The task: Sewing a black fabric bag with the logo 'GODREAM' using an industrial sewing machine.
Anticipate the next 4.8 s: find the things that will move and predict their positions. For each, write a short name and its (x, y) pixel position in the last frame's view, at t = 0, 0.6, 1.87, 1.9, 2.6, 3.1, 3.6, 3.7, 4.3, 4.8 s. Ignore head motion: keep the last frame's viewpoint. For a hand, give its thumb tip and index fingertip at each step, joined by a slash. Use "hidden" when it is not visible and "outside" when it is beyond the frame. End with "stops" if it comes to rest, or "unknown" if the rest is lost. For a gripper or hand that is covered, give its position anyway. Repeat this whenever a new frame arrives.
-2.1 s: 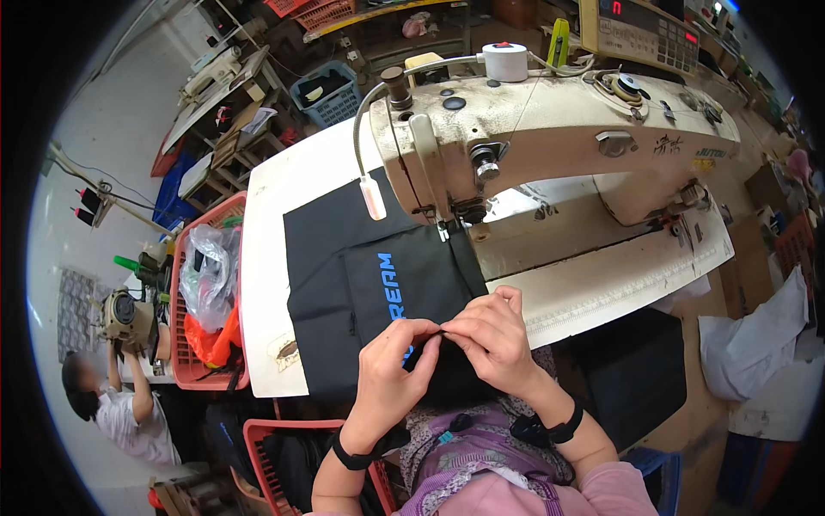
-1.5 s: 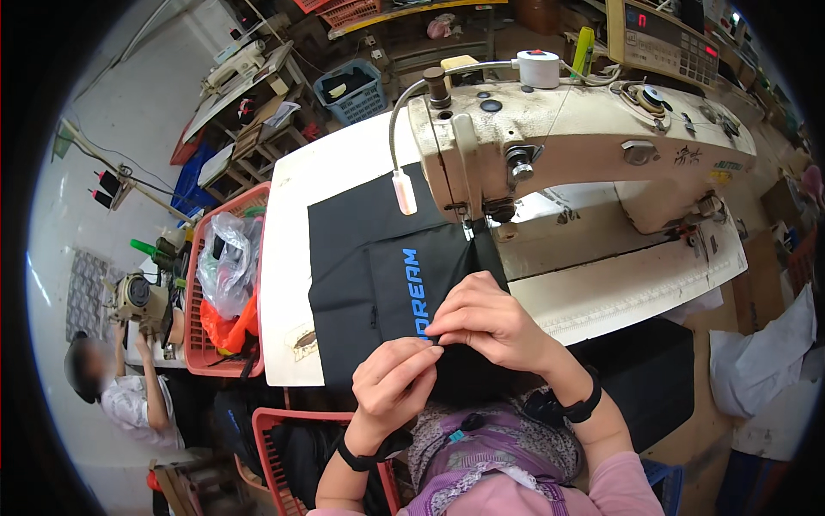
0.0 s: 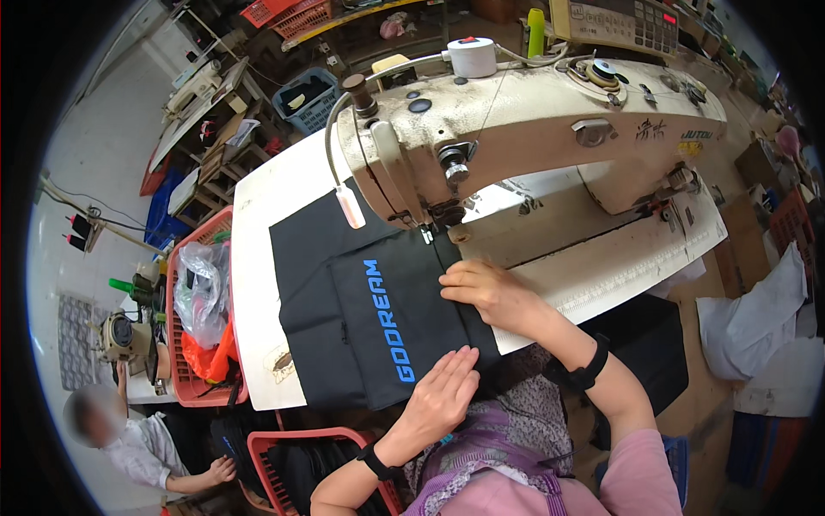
left hand: (465, 386)/(471, 376) (457, 390)/(469, 376) (465, 386)/(467, 380) (465, 386)/(467, 379) (461, 351)/(453, 309) (466, 373)/(469, 332) stops
right hand: (470, 299)/(452, 295) (464, 295)/(456, 290) (486, 376)/(474, 381) (485, 376)/(474, 382) (477, 376)/(468, 370) (478, 377)/(485, 364) (496, 389)/(474, 368) (486, 390)/(472, 369) (494, 384)/(477, 376) (489, 381)/(482, 378)

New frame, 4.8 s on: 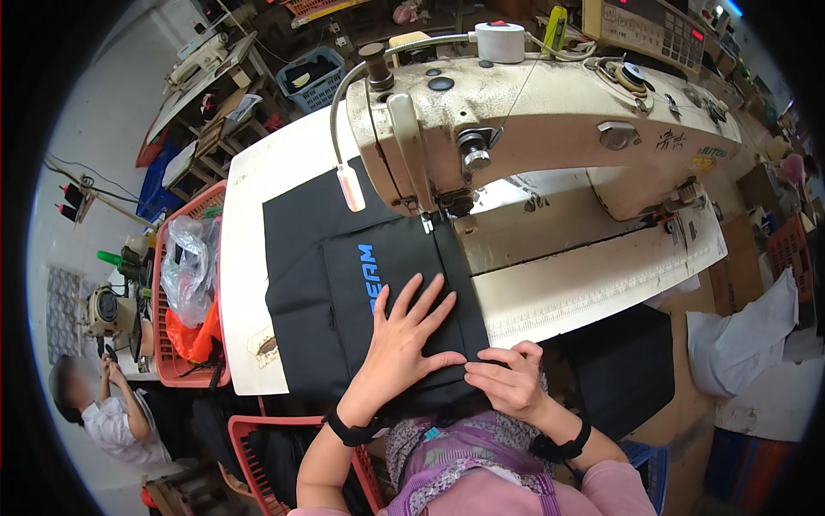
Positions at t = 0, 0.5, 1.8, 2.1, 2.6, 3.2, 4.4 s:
black fabric bag panel with blue GODREAM logo: (375, 292) (371, 269) (369, 260) (368, 260) (369, 259) (361, 224) (362, 227)
left hand: (460, 358)/(452, 295) (451, 337)/(443, 275) (432, 358)/(446, 343) (428, 350)/(440, 338) (418, 359)/(453, 342) (419, 322)/(436, 308) (424, 318)/(444, 294)
right hand: (480, 379)/(473, 377) (472, 358)/(465, 353) (471, 349)/(466, 339) (471, 348)/(466, 340) (478, 353)/(466, 343) (470, 324)/(454, 310) (469, 322)/(453, 309)

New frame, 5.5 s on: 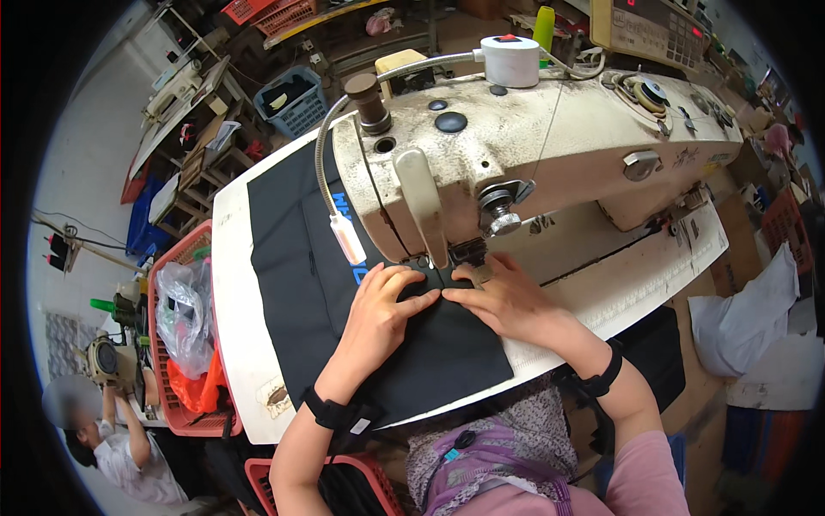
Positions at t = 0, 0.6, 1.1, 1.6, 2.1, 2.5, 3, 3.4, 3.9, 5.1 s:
black fabric bag panel with blue GODREAM logo: (348, 239) (345, 232) (341, 227) (339, 228) (329, 260) (363, 352) (361, 351) stops
left hand: (400, 312)/(437, 294) (395, 284)/(421, 267) (394, 280)/(414, 266) (393, 281)/(412, 266) (376, 318)/(386, 292) (420, 312)/(406, 315) (425, 356)/(412, 333) (401, 361)/(403, 338) (400, 363)/(401, 345) (407, 364)/(401, 343)
right hand: (468, 306)/(451, 296) (465, 288)/(445, 274) (464, 289)/(440, 273) (468, 291)/(450, 275) (476, 355)/(471, 331) (466, 298)/(449, 286) (451, 291)/(443, 287) (443, 301)/(438, 295) (425, 320)/(414, 311) (420, 346)/(411, 334)

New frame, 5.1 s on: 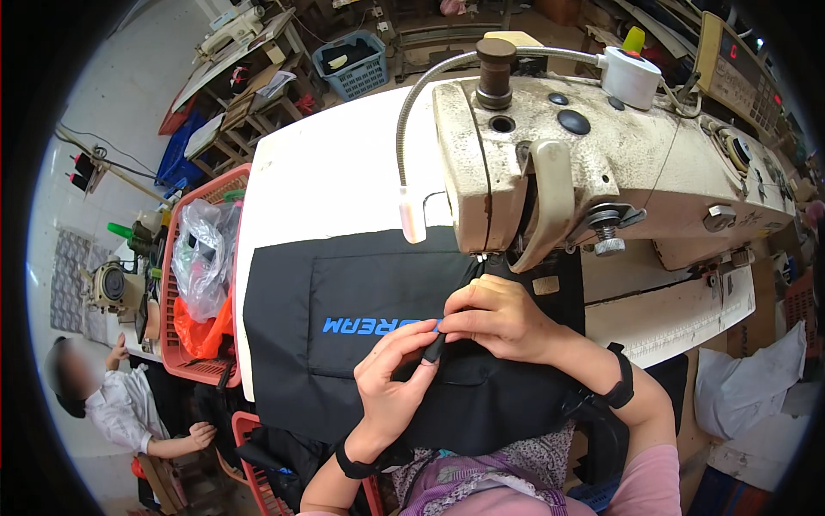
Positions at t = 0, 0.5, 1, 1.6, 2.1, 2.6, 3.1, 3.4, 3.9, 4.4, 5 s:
left hand: (432, 355)/(432, 332) (454, 363)/(439, 333) (439, 355)/(436, 335) (426, 349)/(430, 339) (426, 346)/(425, 337) (428, 351)/(429, 340) (454, 365)/(466, 359) (449, 362)/(462, 358) (450, 362)/(460, 359) (458, 367)/(466, 365) (455, 364)/(465, 362)
right hand: (451, 339)/(445, 326) (448, 339)/(450, 327) (450, 343)/(457, 329) (487, 294)/(489, 288) (482, 296)/(480, 280) (483, 305)/(477, 294) (497, 320)/(482, 303) (498, 301)/(490, 284) (491, 295)/(494, 294) (498, 289)/(498, 289) (499, 291)/(497, 287)

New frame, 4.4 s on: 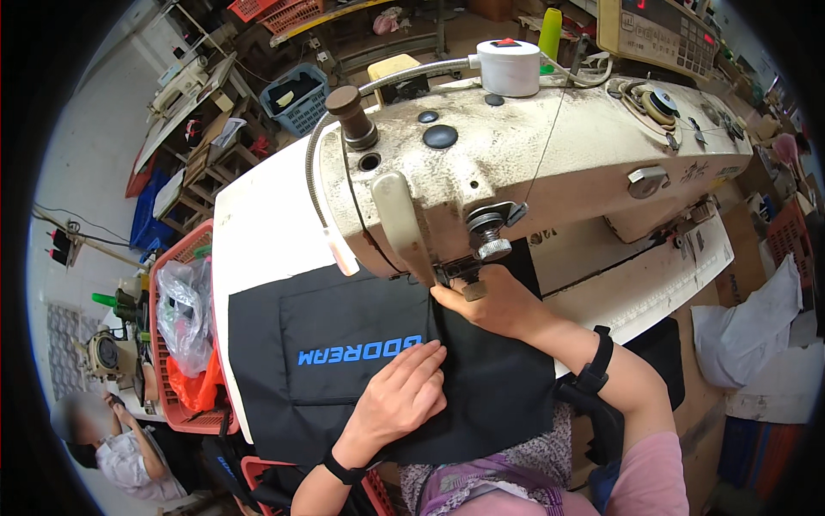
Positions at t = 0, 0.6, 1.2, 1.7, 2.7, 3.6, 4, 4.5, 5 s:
left hand: (430, 380)/(435, 376) (426, 377)/(433, 374) (434, 380)/(439, 377) (410, 373)/(417, 371) (423, 376)/(430, 373) (444, 382)/(445, 373) (450, 391)/(453, 380) (437, 355)/(433, 351) (429, 301)/(423, 287)
right hand: (457, 298)/(456, 298) (458, 300)/(455, 297) (459, 294)/(459, 294) (450, 309)/(450, 302) (456, 300)/(457, 299) (469, 315)/(448, 307) (472, 328)/(453, 323) (465, 331)/(457, 329) (466, 332)/(448, 328)

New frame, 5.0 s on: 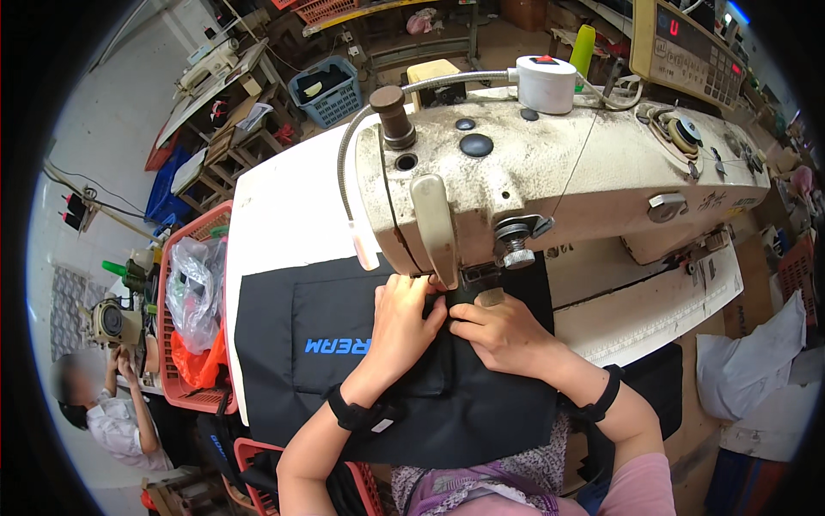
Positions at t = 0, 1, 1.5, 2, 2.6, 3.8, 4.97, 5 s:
left hand: (441, 303)/(437, 289) (453, 324)/(438, 309) (441, 315)/(432, 312) stops
right hand: (474, 337)/(457, 331) (474, 295)/(457, 283) (463, 298)/(458, 286) (477, 303)/(461, 294) (470, 298)/(468, 291) (479, 296)/(471, 288) (463, 306)/(464, 300) (462, 306)/(464, 301)

